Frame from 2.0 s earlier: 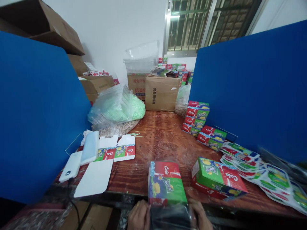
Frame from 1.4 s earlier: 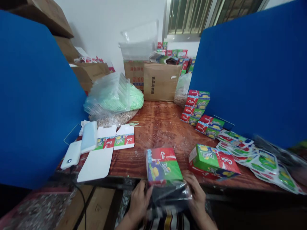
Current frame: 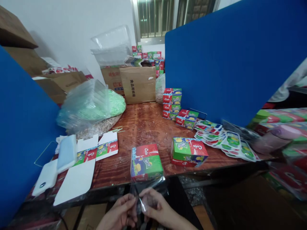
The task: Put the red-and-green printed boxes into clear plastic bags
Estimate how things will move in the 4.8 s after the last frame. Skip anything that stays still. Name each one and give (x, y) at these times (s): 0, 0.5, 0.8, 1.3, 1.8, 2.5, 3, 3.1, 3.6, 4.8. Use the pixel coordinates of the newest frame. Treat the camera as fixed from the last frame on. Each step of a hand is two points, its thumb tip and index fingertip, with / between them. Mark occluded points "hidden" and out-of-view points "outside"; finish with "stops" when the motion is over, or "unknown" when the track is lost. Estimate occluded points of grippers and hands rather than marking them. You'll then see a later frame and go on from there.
clear plastic bag: (148, 180) (150, 182) (146, 183) (141, 184) (143, 180) (142, 179) (142, 180) (141, 179) (147, 186) (140, 173)
left hand: (135, 199)/(134, 202) (132, 208)/(132, 210) (127, 205)/(131, 209) (130, 206)/(131, 205) (129, 200)/(131, 202) (131, 198)/(131, 203) (130, 197)/(133, 198) (131, 197)/(133, 199) (135, 209)/(138, 208) (129, 186)/(129, 190)
right hand: (143, 212)/(141, 198) (138, 216)/(139, 211) (135, 218)/(141, 218) (131, 213)/(133, 208) (163, 199)/(167, 203) (180, 175)/(169, 181) (163, 177)/(163, 177) (164, 177)/(164, 177) (165, 193)/(170, 188) (169, 174)/(168, 175)

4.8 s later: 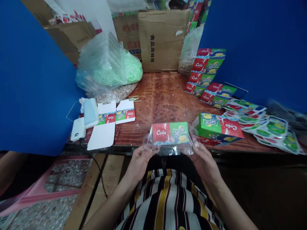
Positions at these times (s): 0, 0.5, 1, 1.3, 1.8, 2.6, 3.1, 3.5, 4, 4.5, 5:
red-and-green printed box: (170, 135) (165, 121) (164, 123) (163, 132) (169, 144) (154, 127) stops
clear plastic bag: (170, 142) (165, 125) (163, 125) (162, 134) (169, 146) (153, 130) stops
clear plastic bag: hidden hidden hidden hidden hidden (89, 108) (96, 94) (169, 132) (219, 161) (258, 183) (270, 183)
left hand: (151, 151)/(150, 154) (147, 129)/(144, 132) (152, 130)/(148, 121) (151, 141)/(147, 127) (154, 148)/(151, 136) (97, 116)/(97, 116) (93, 96)/(96, 101) (175, 169)/(178, 159) (194, 125)/(187, 122) (230, 151)/(227, 123) (224, 146)/(217, 147)
right hand: (193, 148)/(191, 149) (184, 129)/(183, 132) (184, 122)/(182, 124) (184, 127)/(183, 128) (183, 141)/(182, 138) (170, 133)/(171, 128) (167, 130)/(167, 125) (173, 127)/(168, 126) (235, 164)/(226, 162) (262, 190)/(245, 191) (278, 186)/(263, 168)

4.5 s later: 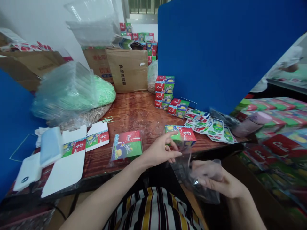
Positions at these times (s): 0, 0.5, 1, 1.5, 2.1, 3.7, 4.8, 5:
clear plastic bag: (199, 176) (209, 173) (190, 170) (191, 187) (188, 206) (177, 134) (180, 137) (178, 137)
left hand: (181, 155)/(178, 132) (177, 152)/(173, 154) (182, 163)/(182, 168) (163, 162)/(163, 166) (179, 178)/(173, 177) (164, 131)/(161, 132) (164, 146)/(163, 143) (162, 148)/(164, 141)
right hand: (201, 181)/(194, 186) (217, 174)/(209, 162) (182, 173)/(182, 166) (215, 191)/(210, 192) (195, 189)/(195, 188) (191, 126)/(192, 130) (193, 147)/(195, 148) (192, 147)/(192, 147)

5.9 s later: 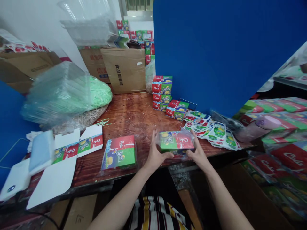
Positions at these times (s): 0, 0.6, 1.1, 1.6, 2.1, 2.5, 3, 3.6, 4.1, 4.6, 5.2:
red-and-green printed box: (176, 141) (174, 142) (173, 137) (174, 156) stops
clear plastic bag: (175, 142) (174, 145) (173, 145) (174, 177) (175, 172) (184, 176) (179, 170) (180, 174) (178, 174) (179, 174) (178, 170)
left hand: (174, 155)/(157, 132) (174, 156)/(156, 133) (172, 147)/(160, 134) (151, 161)/(155, 155) (157, 170)/(156, 176) (162, 172)/(161, 179) (162, 183)/(160, 190) (163, 195)/(160, 195) (163, 198)/(160, 196) (164, 194)/(157, 193) (165, 183)/(164, 184)
right hand: (184, 151)/(187, 133) (181, 152)/(180, 136) (177, 144)/(175, 139) (208, 185)/(191, 160) (193, 171)/(191, 170) (199, 179)/(197, 177) (172, 190)/(171, 186) (167, 201)/(167, 193) (160, 204)/(163, 206) (205, 211)/(207, 214) (194, 186)/(196, 187)

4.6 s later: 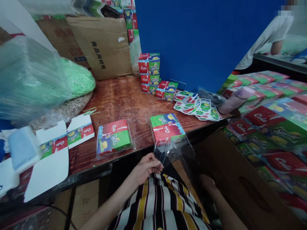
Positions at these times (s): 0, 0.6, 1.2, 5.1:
clear plastic bag: (172, 145) (171, 143) (169, 132) hidden
left hand: (161, 163)/(154, 164) (161, 155)/(159, 156) (154, 140)/(153, 145) (99, 137)/(95, 135)
right hand: (194, 171)/(196, 173) (185, 153)/(187, 153) (190, 135)/(191, 137) (147, 118)/(148, 119)

